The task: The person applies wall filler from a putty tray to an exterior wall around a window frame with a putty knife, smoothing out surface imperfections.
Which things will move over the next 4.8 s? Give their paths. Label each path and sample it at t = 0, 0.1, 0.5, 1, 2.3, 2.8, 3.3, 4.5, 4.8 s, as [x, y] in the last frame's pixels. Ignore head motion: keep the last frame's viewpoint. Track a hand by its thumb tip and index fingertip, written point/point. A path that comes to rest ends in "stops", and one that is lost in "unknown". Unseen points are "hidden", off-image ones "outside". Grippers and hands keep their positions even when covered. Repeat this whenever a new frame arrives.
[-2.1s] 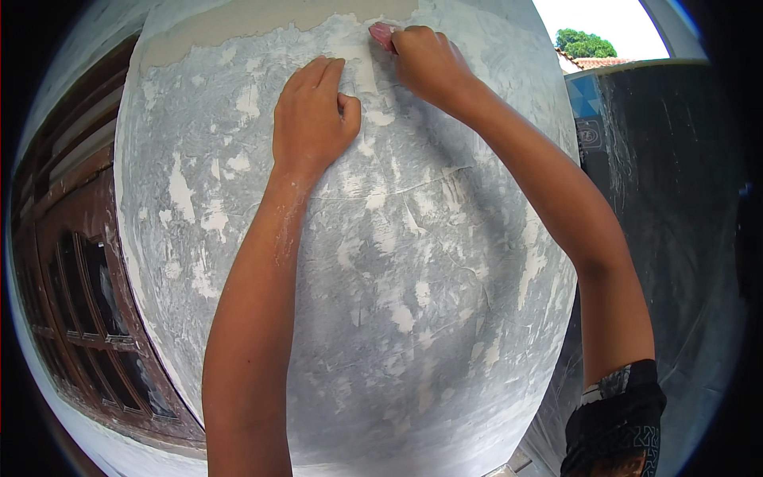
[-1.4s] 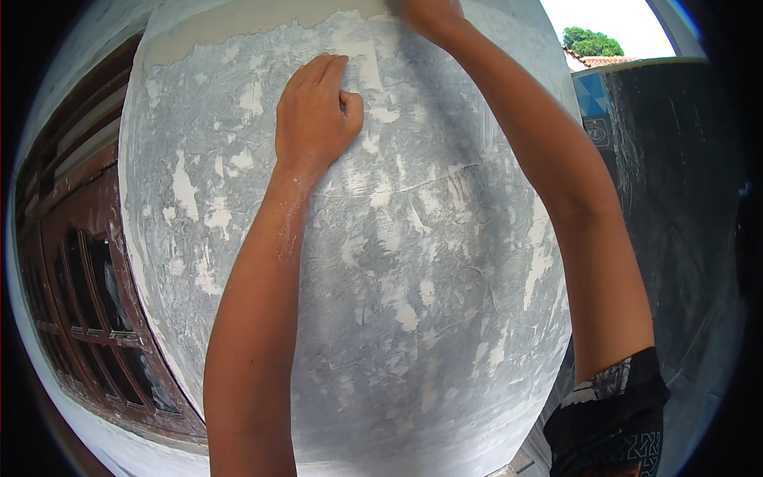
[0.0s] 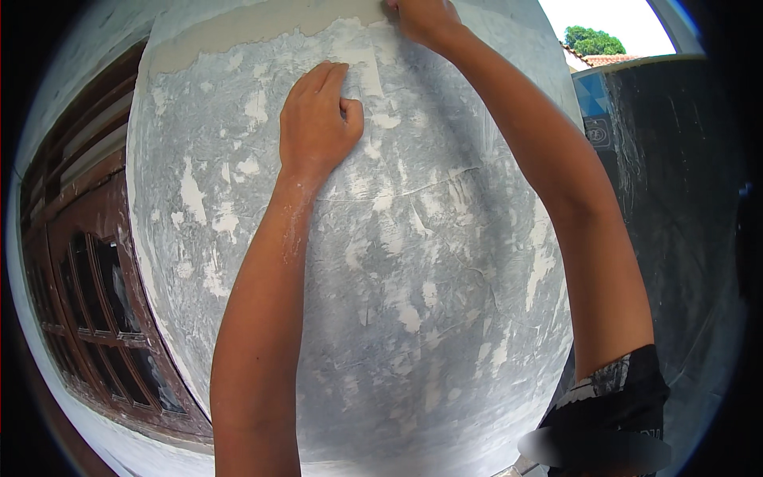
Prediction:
red plastic putty scraper: [391, 2] [361, 23] [395, 10] [390, 16] [534, 349] [520, 450] outside outside outside
right hand: [398, 9]/[396, 8] [373, 38]/[367, 35] [401, 11]/[397, 10] [400, 23]/[398, 25] [548, 351]/[536, 356] [529, 448]/[519, 451] outside outside outside

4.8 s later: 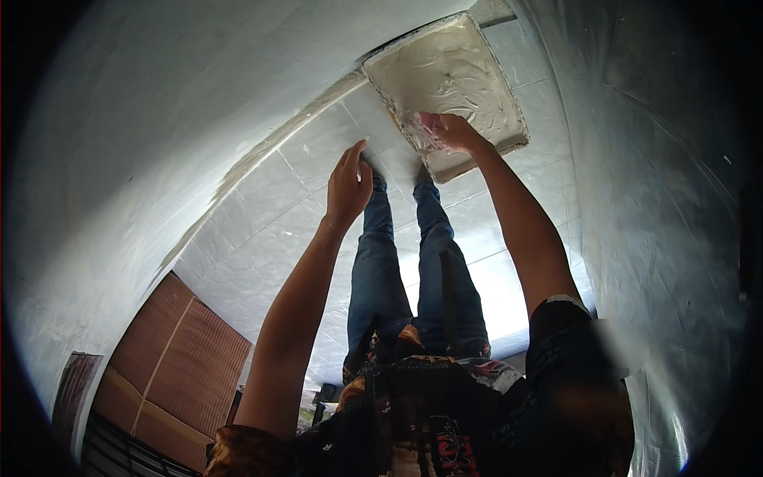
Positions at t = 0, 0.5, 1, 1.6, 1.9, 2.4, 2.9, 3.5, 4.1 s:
red plastic putty scraper: [428, 128] [422, 156] [408, 141] hidden hidden hidden hidden hidden hidden
left hand: [361, 163]/[363, 141] [330, 171]/[327, 144] [193, 207]/[155, 160] unknown
right hand: [433, 129]/[436, 127] [440, 154]/[428, 150] [520, 146]/[409, 79] unknown

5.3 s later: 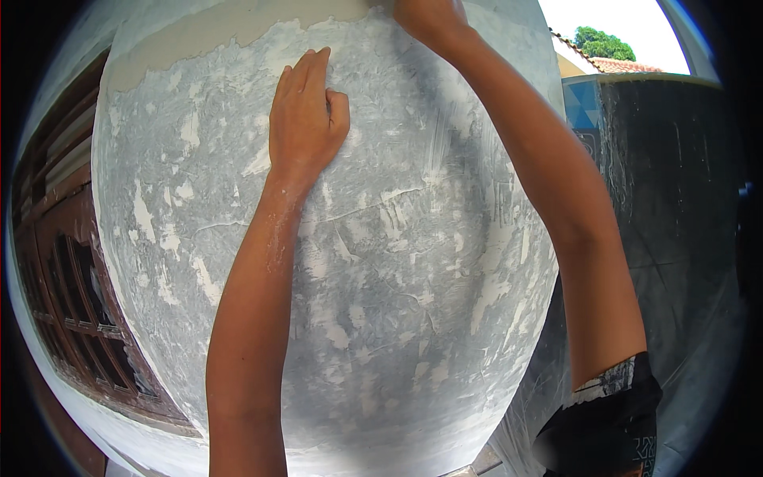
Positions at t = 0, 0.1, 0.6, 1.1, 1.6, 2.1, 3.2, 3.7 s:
red plastic putty scraper: [372, 6] [372, 5] [367, 9] [378, 22] [383, 34] [349, 46] [367, 2] [364, 4]
right hand: outside outside [378, 15]/[373, 16] [400, 41]/[394, 39] [403, 57]/[388, 50] [378, 65]/[358, 62] [374, 9]/[368, 5] [363, 6]/[361, 5]

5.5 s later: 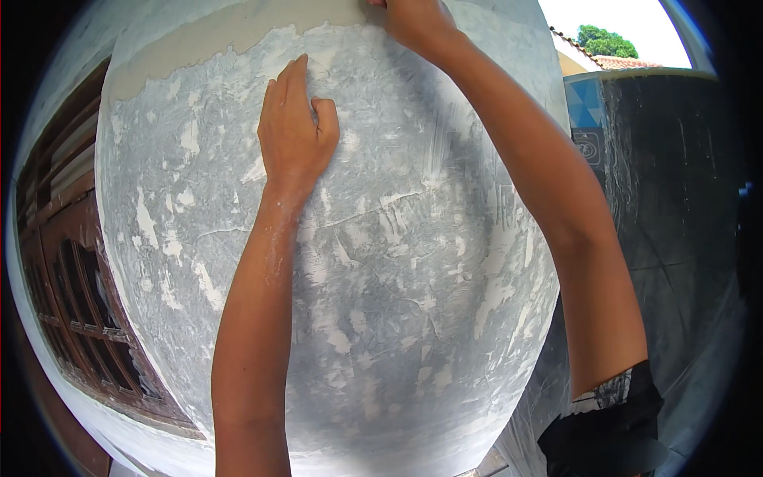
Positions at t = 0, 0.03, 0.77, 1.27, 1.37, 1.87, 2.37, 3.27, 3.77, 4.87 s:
red plastic putty scraper: [377, 1] [375, 4] [349, 15] [378, 8] [379, 8] [384, 8] [388, 9] [377, 3] [383, 9] [324, 45]
right hand: outside/[371, 8] [371, 4]/[372, 11] [373, 38]/[359, 30] [387, 10]/[382, 13] outside/[396, 2] outside/[407, 0] [393, 5]/[392, 8] outside [387, 2]/[389, 6] [355, 62]/[334, 54]

